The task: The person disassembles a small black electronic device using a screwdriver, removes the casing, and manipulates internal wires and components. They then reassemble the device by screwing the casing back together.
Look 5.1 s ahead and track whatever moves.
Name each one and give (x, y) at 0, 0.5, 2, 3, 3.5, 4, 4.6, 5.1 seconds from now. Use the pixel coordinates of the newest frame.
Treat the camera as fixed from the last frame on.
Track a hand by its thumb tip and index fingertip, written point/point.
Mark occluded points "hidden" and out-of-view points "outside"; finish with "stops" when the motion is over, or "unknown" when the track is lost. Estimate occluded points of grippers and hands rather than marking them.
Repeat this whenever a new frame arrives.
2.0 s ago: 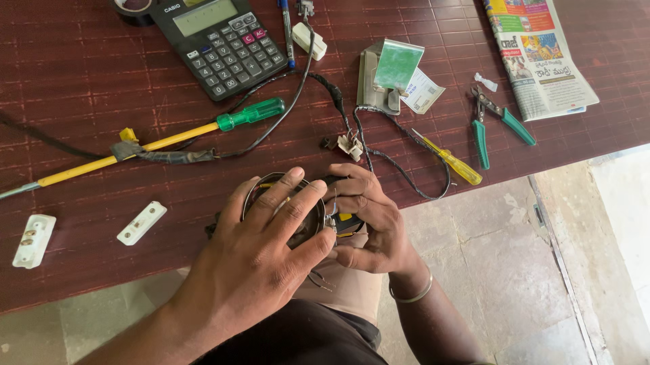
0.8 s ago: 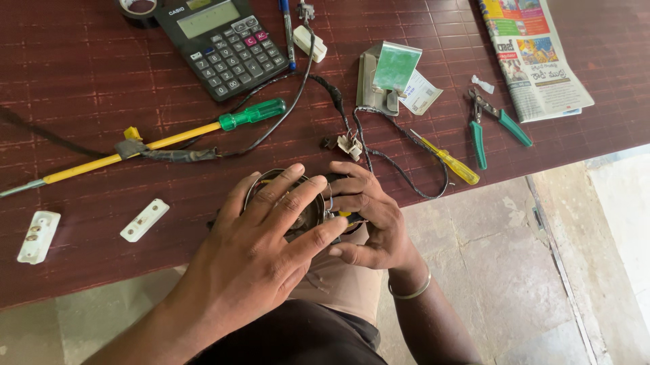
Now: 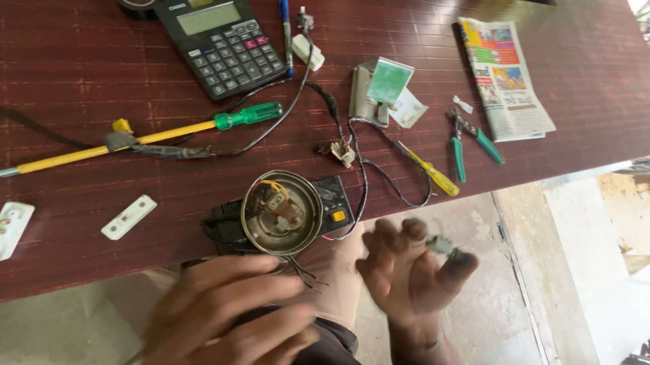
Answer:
black battery box with round metal lamp housing: (281, 218) (281, 218) (281, 218) (292, 234) (301, 239) outside (223, 294) (225, 279)
small metal switch with yellow wire: (443, 247) (407, 324) hidden (383, 244) (375, 241) (357, 327) (296, 264) (288, 259)
left hand: (316, 331)/(304, 308) (396, 325)/(402, 300) (245, 291)/(203, 255) (268, 279)/(224, 214) (302, 284)/(255, 212) outside (281, 332)/(176, 243) (264, 311)/(172, 213)
right hand: (475, 264)/(418, 239) (414, 292)/(380, 290) outside (388, 255)/(378, 238) (377, 246)/(370, 229) (363, 331)/(351, 302) (302, 265)/(291, 247) (295, 260)/(291, 246)

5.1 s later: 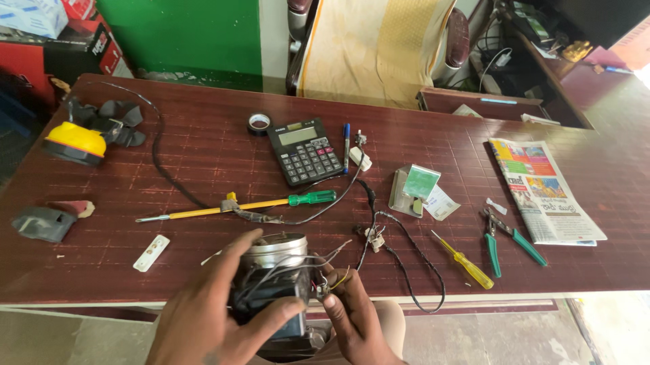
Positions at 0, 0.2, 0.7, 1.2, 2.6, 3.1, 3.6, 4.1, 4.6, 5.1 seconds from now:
black battery box with round metal lamp housing: (274, 286) (275, 282) (291, 291) (321, 290) (298, 285) (301, 291) stops
small metal switch with yellow wire: (322, 290) (326, 287) (331, 287) hidden (351, 283) (353, 292) (361, 295) (314, 294) stops
left hand: (296, 304)/(252, 230) (280, 305)/(250, 232) (272, 328)/(255, 238) (312, 330)/(272, 238) (300, 320)/(267, 234) (305, 334)/(270, 244) (312, 341)/(274, 246) (319, 340)/(278, 248) (319, 338)/(276, 247) (317, 341)/(271, 249)
right hand: (328, 294)/(326, 285) (332, 292)/(328, 283) (334, 295)/(328, 281) (342, 299)/(337, 281) (354, 297)/(360, 280) (352, 305)/(361, 284) (366, 307)/(369, 282) (314, 311)/(326, 296) (328, 326)/(325, 296) (328, 334)/(322, 299)

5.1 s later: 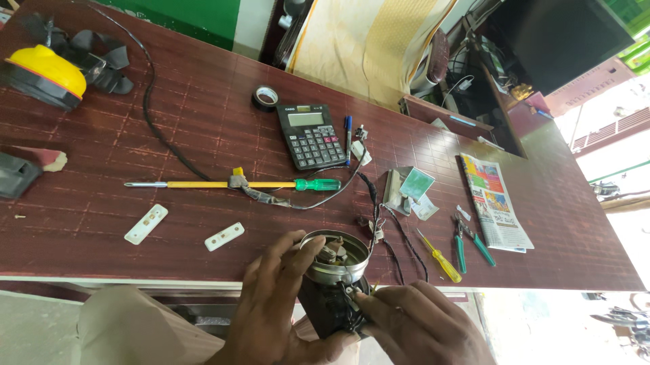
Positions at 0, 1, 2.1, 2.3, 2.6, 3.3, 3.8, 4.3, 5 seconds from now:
black battery box with round metal lamp housing: (333, 284) (340, 267) (334, 232) (334, 228) (335, 231) (332, 244) (329, 245) (330, 239) (335, 263)
small metal switch with yellow wire: (351, 294) (396, 262) (405, 308) (405, 275) (400, 241) (398, 234) (399, 227) (401, 230) (388, 224)
left hand: (353, 338)/(311, 240) (348, 297)/(340, 246) (316, 182)/(321, 204) (324, 192)/(335, 192) (343, 268)/(330, 192) (337, 282)/(323, 203) (330, 284)/(314, 215) (328, 275)/(305, 210) (355, 307)/(310, 257)
right hand: (363, 332)/(363, 297) (405, 275)/(415, 255) (413, 319)/(423, 294) (414, 286)/(416, 264) (412, 255)/(410, 233) (410, 247)/(407, 224) (412, 242)/(406, 219) (414, 242)/(410, 223) (403, 232)/(392, 212)

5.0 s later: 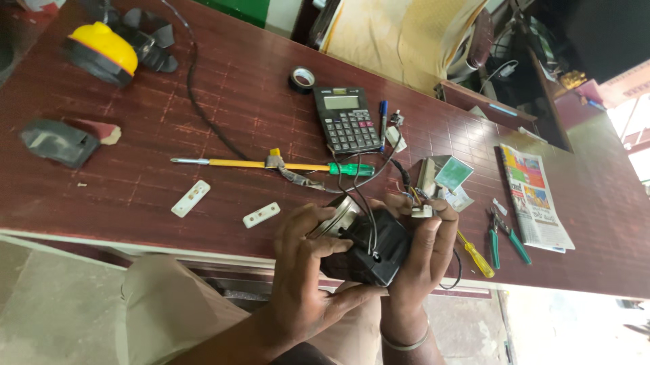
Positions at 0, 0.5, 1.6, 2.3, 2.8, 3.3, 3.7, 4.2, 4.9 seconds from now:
black battery box with round metal lamp housing: (366, 246) (358, 245) (364, 233) (364, 235) (367, 234) (345, 216) (324, 213) (329, 219) (346, 224)
small metal switch with yellow wire: (421, 211) (418, 212) (420, 193) (416, 197) (423, 196) (431, 187) (421, 229) (414, 253) (412, 244)
left hand: (384, 291)/(343, 239) (372, 279)/(336, 233) (353, 274)/(314, 235) (347, 274)/(319, 241) (346, 274)/(318, 235) (344, 263)/(320, 229) (335, 268)/(331, 233) (317, 270)/(329, 241) (348, 282)/(345, 237)
right hand: (437, 219)/(426, 199) (437, 220)/(429, 201) (441, 194)/(419, 182) (425, 200)/(410, 186) (442, 197)/(421, 186) (450, 197)/(443, 179) (427, 241)/(433, 230) (417, 260)/(425, 256) (413, 251)/(422, 247)

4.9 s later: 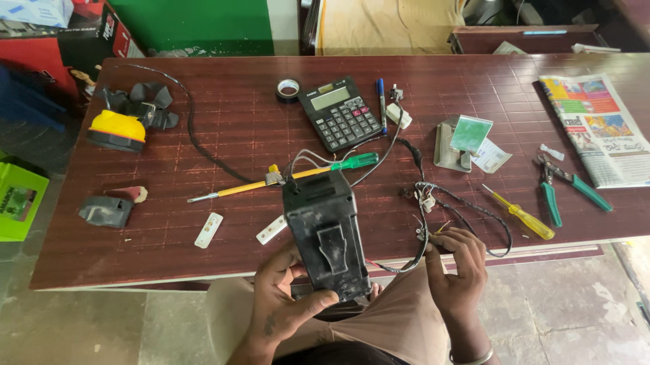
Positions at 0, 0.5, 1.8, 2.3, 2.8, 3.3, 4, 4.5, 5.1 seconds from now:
black battery box with round metal lamp housing: (325, 238) (323, 243) (296, 231) (292, 231) (307, 236) (337, 208) (361, 227) (345, 231) (346, 218)
left hand: (335, 297)/(328, 252) (339, 303)/(325, 252) (287, 283)/(300, 241) (314, 282)/(304, 237) (337, 271)/(324, 238) (364, 267)/(346, 241) (322, 255)/(310, 242) (329, 265)/(309, 199) (325, 251)/(309, 194)
right hand: (428, 243)/(435, 238) (429, 241)/(437, 235) (432, 243)/(438, 230) (433, 243)/(439, 230) (432, 251)/(438, 241) (350, 262)/(393, 209) (398, 270)/(414, 207) (390, 262)/(386, 195) (391, 256)/(396, 179)

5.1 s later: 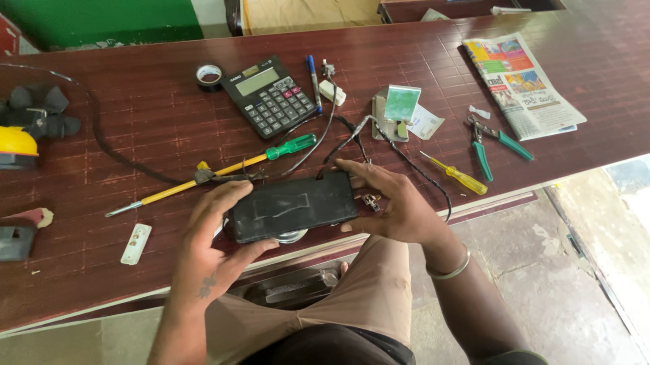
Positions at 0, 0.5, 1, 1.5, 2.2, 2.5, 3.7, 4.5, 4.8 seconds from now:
black battery box with round metal lamp housing: (291, 208) (248, 167) (249, 174) (290, 198) (279, 212) (281, 214) (297, 198) (301, 198) (304, 201)
left hand: (274, 245)/(246, 188) (186, 188)/(183, 138) (196, 189)/(186, 142) (245, 241)/(214, 226) (294, 257)/(247, 180) (296, 252)/(254, 172) (333, 267)/(277, 168) (336, 236)/(313, 154) (330, 231)/(320, 164)
right hand: (343, 238)/(338, 159) (296, 191)/(319, 99) (293, 216)/(315, 110) (314, 245)/(341, 175) (294, 248)/(306, 200) (297, 250)/(299, 211) (322, 223)/(330, 208) (323, 225)/(336, 210) (332, 215)/(344, 204)

